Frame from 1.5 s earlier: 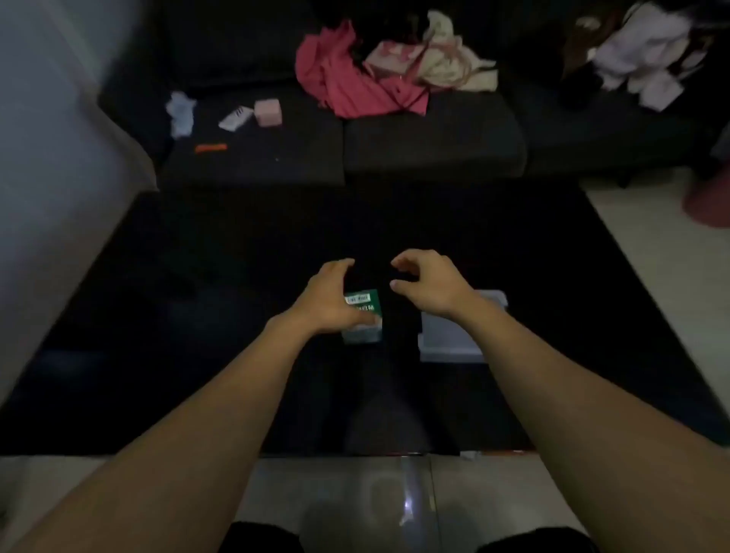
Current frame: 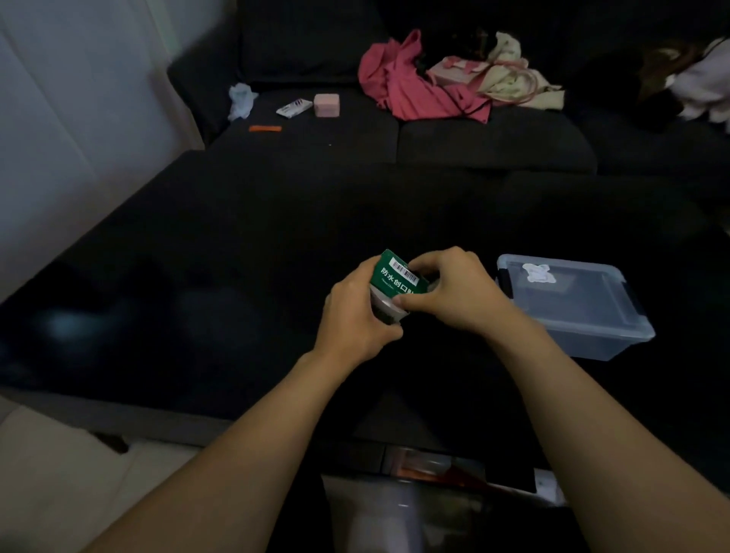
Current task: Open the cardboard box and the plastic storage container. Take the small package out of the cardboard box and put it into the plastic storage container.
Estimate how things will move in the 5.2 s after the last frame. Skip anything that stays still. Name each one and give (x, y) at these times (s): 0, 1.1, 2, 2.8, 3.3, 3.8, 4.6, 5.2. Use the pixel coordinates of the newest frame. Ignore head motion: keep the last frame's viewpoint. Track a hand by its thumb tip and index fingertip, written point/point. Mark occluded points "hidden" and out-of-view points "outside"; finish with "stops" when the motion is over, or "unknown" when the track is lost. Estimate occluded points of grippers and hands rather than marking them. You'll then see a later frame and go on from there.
green and white cardboard box: (391, 287) (368, 263) (358, 267) (358, 267) (361, 269) (373, 285) (378, 293) (380, 292)
clear plastic container: (576, 325) (576, 325) (485, 325) (489, 311) stops
clear plastic lid with sticker: (573, 295) (573, 295) (478, 294) (587, 251) (604, 322) stops
left hand: (406, 328)/(390, 259) (409, 272)/(347, 238) (401, 283)/(405, 313) (413, 279)/(409, 276) (351, 262)/(335, 247) (342, 269)/(346, 288) (368, 276)/(367, 272) (368, 285)/(367, 271)
right hand: (395, 301)/(400, 271) (557, 258)/(595, 238) (537, 280)/(540, 316) (553, 280)/(624, 263) (440, 264)/(442, 256) (405, 252)/(407, 244) (383, 265)/(384, 264) (381, 276)/(383, 277)

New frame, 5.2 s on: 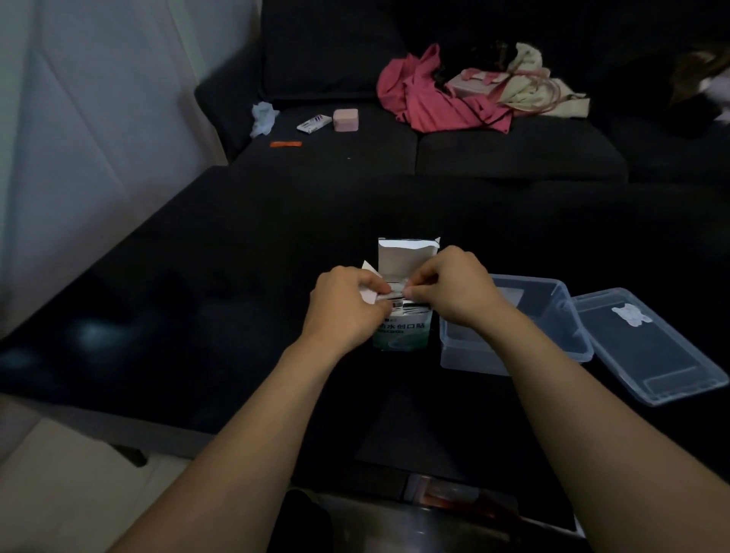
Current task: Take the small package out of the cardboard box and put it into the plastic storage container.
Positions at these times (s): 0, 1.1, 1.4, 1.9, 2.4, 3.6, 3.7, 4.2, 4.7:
green and white cardboard box: (403, 308) (401, 313) (402, 317) (421, 275) stops
bunch of white and green bandage packets: hidden (393, 288) (414, 272) (427, 262) (471, 274) (530, 278) (510, 306) (468, 327) (466, 336)
left hand: (391, 300)/(389, 286) (390, 293)/(382, 279) (393, 288)/(384, 275) (402, 262)/(404, 265) (427, 253)/(457, 275) (483, 305)/(469, 281) (467, 322)/(458, 313) (455, 345)/(458, 343) (464, 343)/(464, 324)
right hand: (404, 291)/(406, 292) (401, 273)/(405, 278) (421, 238)/(422, 243) (443, 228)/(442, 239) (476, 223)/(464, 214) (502, 275)/(496, 277) (488, 301)/(491, 304) (450, 335)/(465, 325) (458, 321)/(472, 314)

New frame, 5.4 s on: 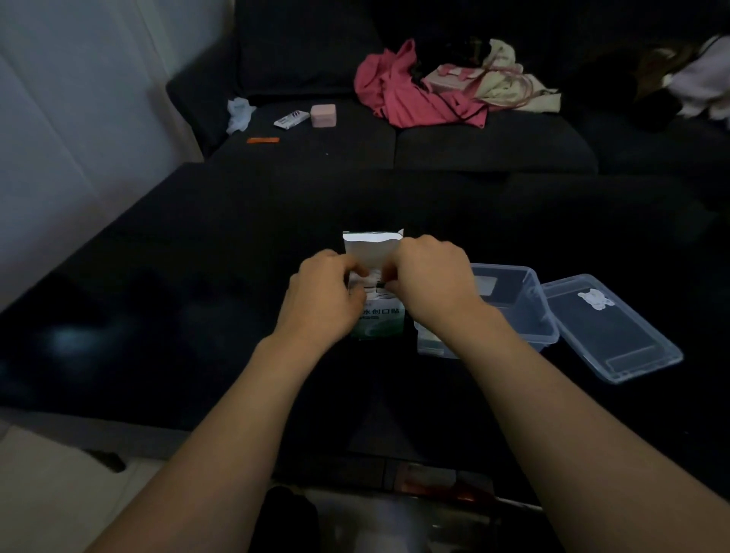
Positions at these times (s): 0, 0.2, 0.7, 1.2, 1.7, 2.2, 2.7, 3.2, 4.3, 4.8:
green and white cardboard box: (376, 302) (378, 302) (379, 306) (381, 305) (383, 308) (383, 308) (382, 308) (381, 258) stops
bunch of white and green bandage packets: hidden hidden hidden hidden (381, 278) (374, 272) (368, 264) (360, 240) (418, 266) (424, 255)
left hand: (364, 281)/(365, 265) (362, 291)/(361, 262) (366, 292)/(362, 266) (366, 292)/(362, 264) (379, 278)/(372, 265) (377, 272)/(369, 271) (372, 260)/(370, 259) (355, 225)/(364, 231) (443, 267)/(449, 251) (446, 255)/(422, 233)
right hand: (390, 271)/(388, 267) (386, 269)/(383, 266) (383, 278)/(379, 273) (386, 273)/(384, 266) (385, 262)/(387, 265) (388, 302)/(386, 259) (390, 284)/(393, 278) (380, 272)/(379, 260) (408, 318)/(397, 213) (436, 259)/(424, 266)

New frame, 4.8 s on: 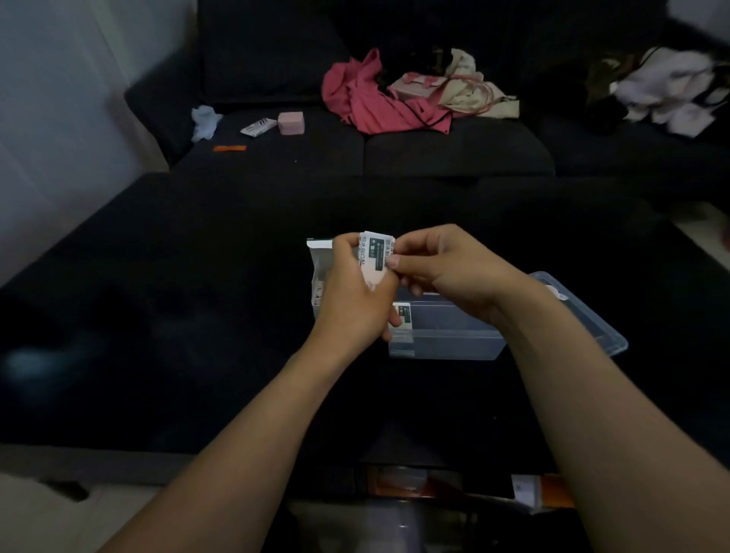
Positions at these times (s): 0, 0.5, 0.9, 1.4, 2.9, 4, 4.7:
bunch of white and green bandage packets: (375, 260) (430, 267) (406, 318) (402, 320) (397, 329) stops
bunch of white and green bandage packets: hidden hidden hidden hidden (341, 279) (338, 238) (368, 270)
left hand: (399, 259)/(376, 239) (403, 292)/(378, 260) (408, 352)/(401, 318) (403, 340)/(402, 311) (334, 283)/(322, 252) (307, 236)/(325, 228) (389, 275)/(396, 261)
right hand: (390, 264)/(380, 270) (433, 262)/(428, 264) (410, 317)/(418, 318) (398, 308)/(416, 307) (348, 255)/(348, 255) (389, 227)/(384, 220) (382, 257)/(359, 241)

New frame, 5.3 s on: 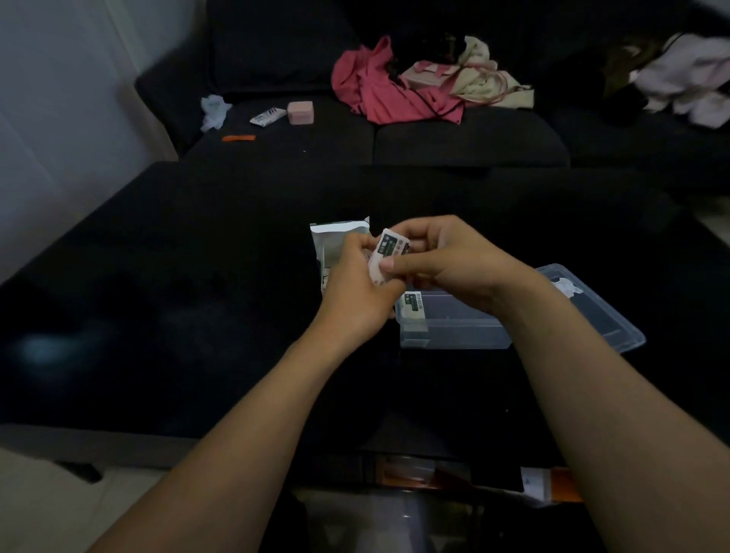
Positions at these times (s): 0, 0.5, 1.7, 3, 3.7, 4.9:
green and white cardboard box: (332, 251) (332, 251) (332, 251) (337, 299) (338, 249) (338, 249)
bunch of white and green bandage packets: (387, 257) (393, 259) (428, 313) hidden (438, 321) (438, 321)
left hand: (403, 275)/(384, 241) (402, 275)/(383, 242) (415, 327)/(412, 310) (338, 277)/(327, 267) (353, 261)/(343, 228) (352, 245)/(374, 256)
right hand: (384, 266)/(376, 252) (390, 272)/(384, 265) (434, 317)/(434, 298) (347, 271)/(343, 271) (370, 238)/(360, 238) (401, 242)/(392, 222)

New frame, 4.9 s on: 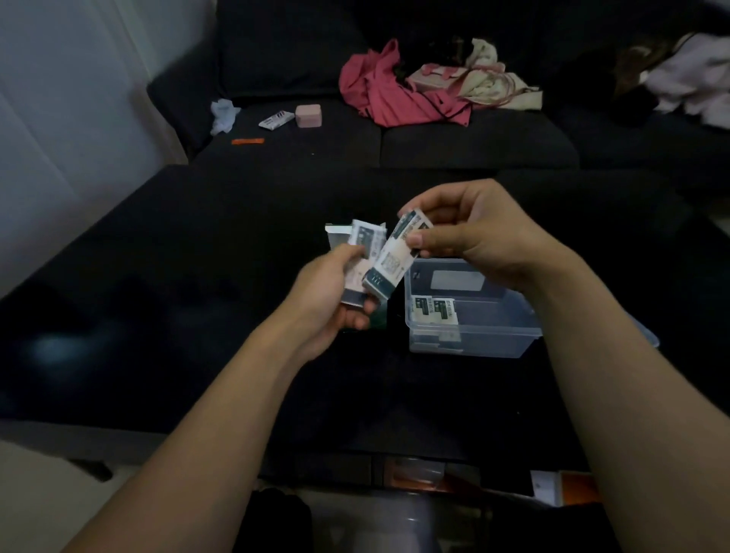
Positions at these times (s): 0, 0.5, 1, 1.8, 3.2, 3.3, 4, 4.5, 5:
bunch of white and green bandage packets: (382, 259) (399, 271) (411, 261) (422, 255) (445, 268) (448, 268) (485, 331) (473, 325) (470, 325)
left hand: (363, 247)/(385, 259) (384, 242)/(418, 263) (445, 275)/(443, 263) (435, 264)/(428, 239) (424, 268)/(444, 264) (425, 271)/(447, 268) (418, 265)/(433, 258) (424, 261)/(433, 259) (425, 263)/(435, 262)
right hand: (412, 244)/(404, 224) (408, 259)/(391, 225) (411, 235)/(392, 224) (413, 244)/(415, 254) (443, 249)/(443, 248) (445, 248)/(445, 249) (465, 310)/(481, 290) (462, 295)/(471, 306) (463, 318)/(465, 303)

